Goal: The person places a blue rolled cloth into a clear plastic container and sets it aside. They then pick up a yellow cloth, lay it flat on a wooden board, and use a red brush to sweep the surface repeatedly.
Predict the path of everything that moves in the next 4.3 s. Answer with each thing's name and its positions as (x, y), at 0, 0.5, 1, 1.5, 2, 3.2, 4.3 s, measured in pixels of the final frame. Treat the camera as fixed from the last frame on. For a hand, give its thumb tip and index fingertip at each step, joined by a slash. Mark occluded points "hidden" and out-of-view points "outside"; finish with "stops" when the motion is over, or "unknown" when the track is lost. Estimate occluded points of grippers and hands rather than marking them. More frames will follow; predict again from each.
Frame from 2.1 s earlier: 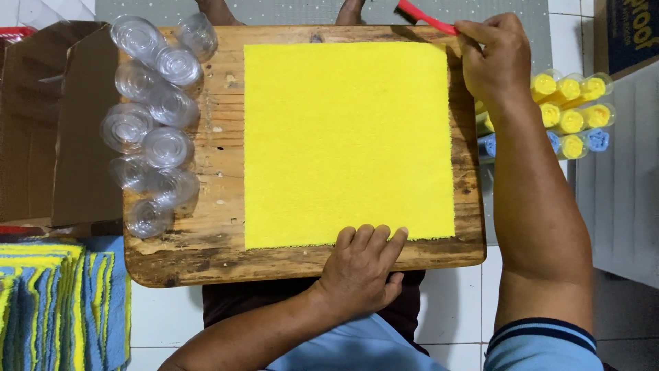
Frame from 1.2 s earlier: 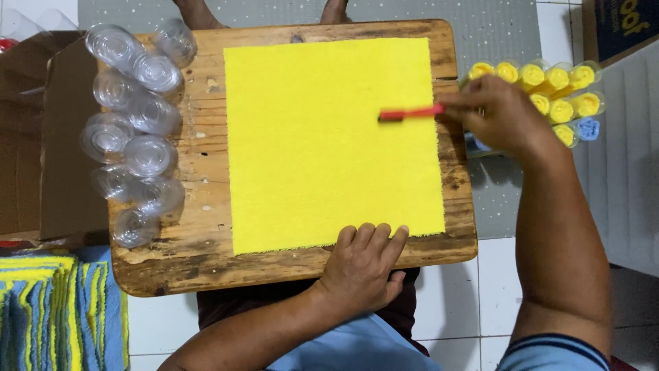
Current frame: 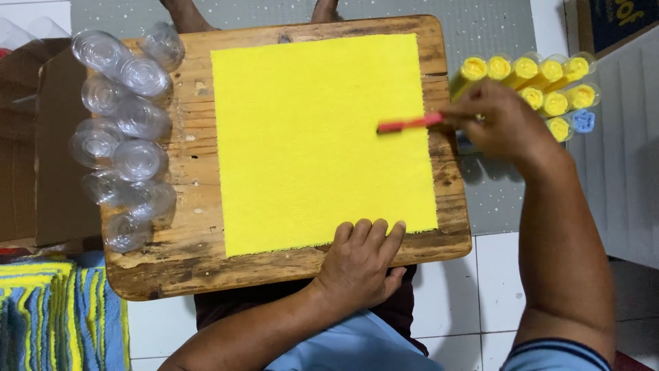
red brush with black bristles: (424, 122) (417, 52) (434, 187) (433, 23) (443, 193) (463, 220) (437, 224)
left hand: (403, 268)/(397, 219) (405, 268)/(400, 219) (414, 265)/(401, 217) (413, 268)/(405, 218) (427, 261)/(414, 209) (305, 253)/(298, 230) (257, 246)/(254, 244)
right hand: (454, 122)/(445, 113) (452, 64)/(442, 56) (467, 183)/(454, 175) (462, 28)/(457, 19) (477, 191)/(462, 183) (463, 216)/(456, 196) (446, 214)/(444, 210)

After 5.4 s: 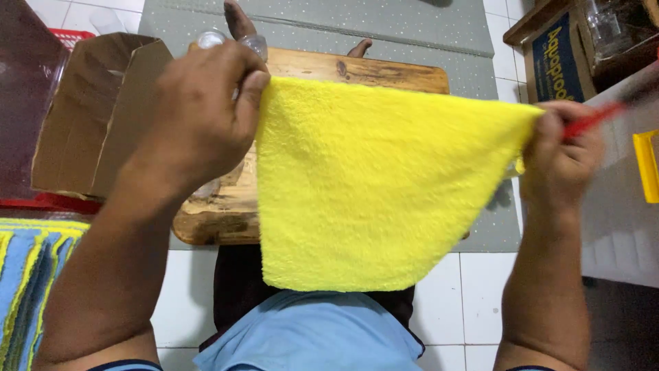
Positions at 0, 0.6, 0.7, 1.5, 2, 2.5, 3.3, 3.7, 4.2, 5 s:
yellow square cloth: (371, 175) (366, 153) (366, 148) (364, 140) stops
red brush with black bristles: (589, 121) (461, 54) (457, 52) (407, 162) (310, 214) (306, 223) (412, 215) (315, 213) (476, 223) (410, 211)
left hand: (259, 78)/(254, 80) (289, 55)/(283, 53) (291, 52)/(284, 49) (310, 210)/(305, 190) (303, 245)/(292, 216) (305, 241)/(292, 220) (307, 243)/(295, 216) (307, 240)/(293, 217) (305, 232)/(295, 217) (297, 214)/(293, 211)
right hand: (542, 117)/(537, 116) (453, 76)/(449, 81) (452, 73)/(448, 78) (411, 183)/(410, 162) (335, 240)/(321, 222) (324, 252)/(310, 231) (408, 241)/(407, 222) (336, 241)/(321, 219) (471, 250)/(475, 226) (419, 239)/(410, 214)

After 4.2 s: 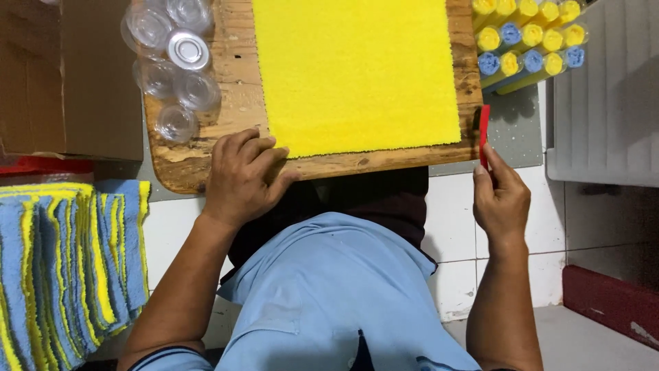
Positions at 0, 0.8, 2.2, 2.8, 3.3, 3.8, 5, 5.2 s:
red brush with black bristles: (483, 143) (409, 137) (482, 130) (300, 120) (471, 127) (294, 118) (293, 107) (346, 109)
left hand: (296, 169)/(283, 154) (285, 151)/(281, 149) (281, 156)/(281, 134) (284, 147)/(281, 131) (283, 147)/(281, 129) (290, 140)/(283, 119) (288, 143)/(279, 110) (287, 143)/(278, 111)
right hand: (476, 173)/(482, 147) (420, 167)/(409, 140) (478, 154)/(482, 127) (327, 152)/(306, 129) (472, 157)/(473, 128) (322, 149)/(303, 125) (321, 137)/(303, 116) (368, 137)/(352, 116)

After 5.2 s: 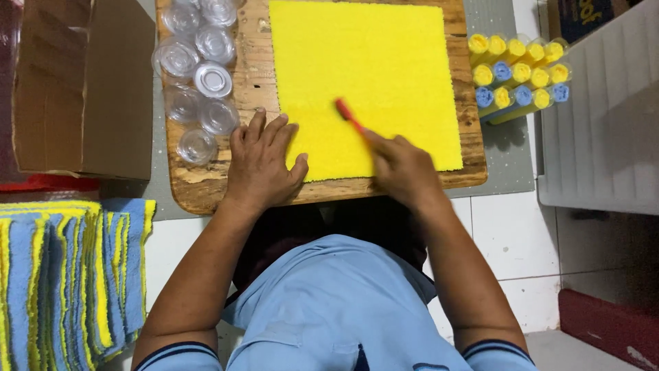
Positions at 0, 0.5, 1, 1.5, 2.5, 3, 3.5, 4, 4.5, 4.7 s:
red brush with black bristles: (358, 127) (442, 114) (314, 118) (470, 118) (450, 116) (315, 112) (412, 106) (353, 92) (371, 100) (451, 107)
left hand: (302, 157)/(294, 127) (302, 155)/(294, 127) (289, 147)/(283, 121) (288, 145)/(283, 119) (281, 137)/(286, 113) (284, 129)/(285, 106) (283, 130)/(284, 106) (288, 128)/(289, 100) (285, 127)/(289, 99) (288, 132)/(290, 95)
right hand: (379, 153)/(363, 134) (441, 142)/(441, 118) (340, 145)/(321, 127) (473, 143)/(472, 119) (457, 142)/(450, 118) (338, 140)/(321, 118) (426, 134)/(414, 112) (371, 125)/(360, 101) (390, 127)/(374, 105) (460, 130)/(453, 110)

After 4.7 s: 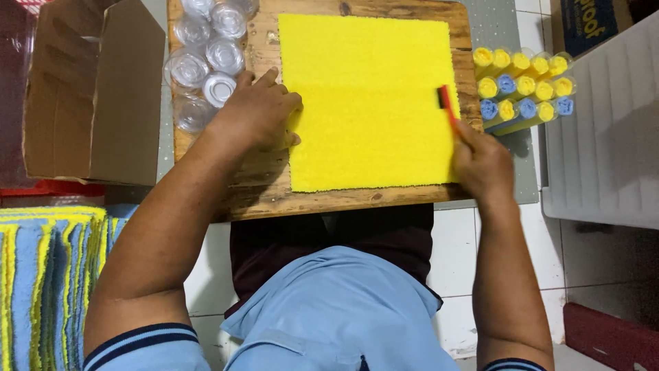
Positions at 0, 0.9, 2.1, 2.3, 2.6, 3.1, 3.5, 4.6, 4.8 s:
red brush with black bristles: (452, 120) (410, 108) (452, 106) (448, 86) (312, 87) (417, 94) (442, 80) (471, 78) (368, 71)
left hand: (292, 143)/(294, 106) (293, 147)/(292, 105) (294, 129)/(288, 99) (296, 125)/(286, 100) (292, 117)/(284, 93) (289, 118)/(283, 92) (289, 121)/(286, 87) stops
right hand: (461, 142)/(454, 123) (422, 133)/(411, 116) (459, 129)/(454, 111) (456, 118)/(452, 94) (334, 113)/(321, 93) (429, 120)/(420, 100) (443, 111)/(441, 85) (469, 106)/(470, 84) (386, 103)/(375, 80)

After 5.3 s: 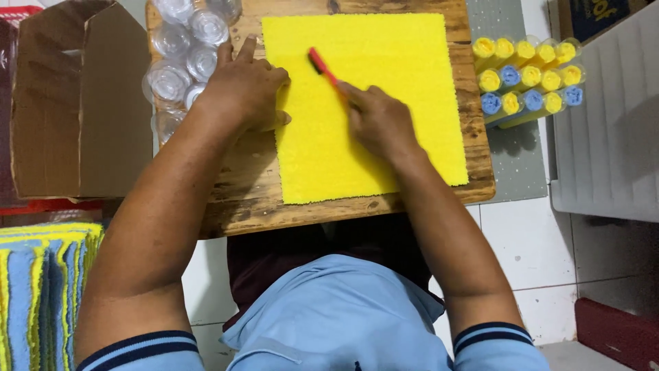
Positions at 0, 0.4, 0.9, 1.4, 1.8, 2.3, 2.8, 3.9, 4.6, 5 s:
red brush with black bristles: (332, 78) (464, 78) (295, 73) (431, 75) (380, 60) (342, 68) (452, 59) (464, 51) (385, 61) (438, 41)
left hand: (283, 122)/(277, 80) (283, 124)/(278, 83) (284, 119)/(277, 77) (288, 113)/(276, 76) (286, 105)/(274, 76) (285, 105)/(278, 65) (287, 107)/(278, 71) (289, 104)/(279, 66) (287, 87)/(276, 59) (288, 87)/(277, 62)
right hand: (354, 100)/(340, 85) (472, 102)/(469, 82) (316, 98)/(304, 78) (442, 100)/(434, 80) (395, 95)/(384, 71) (360, 91)/(348, 77) (457, 91)/(452, 63) (462, 81)/(463, 58) (398, 81)/(387, 69) (441, 76)/(439, 51)

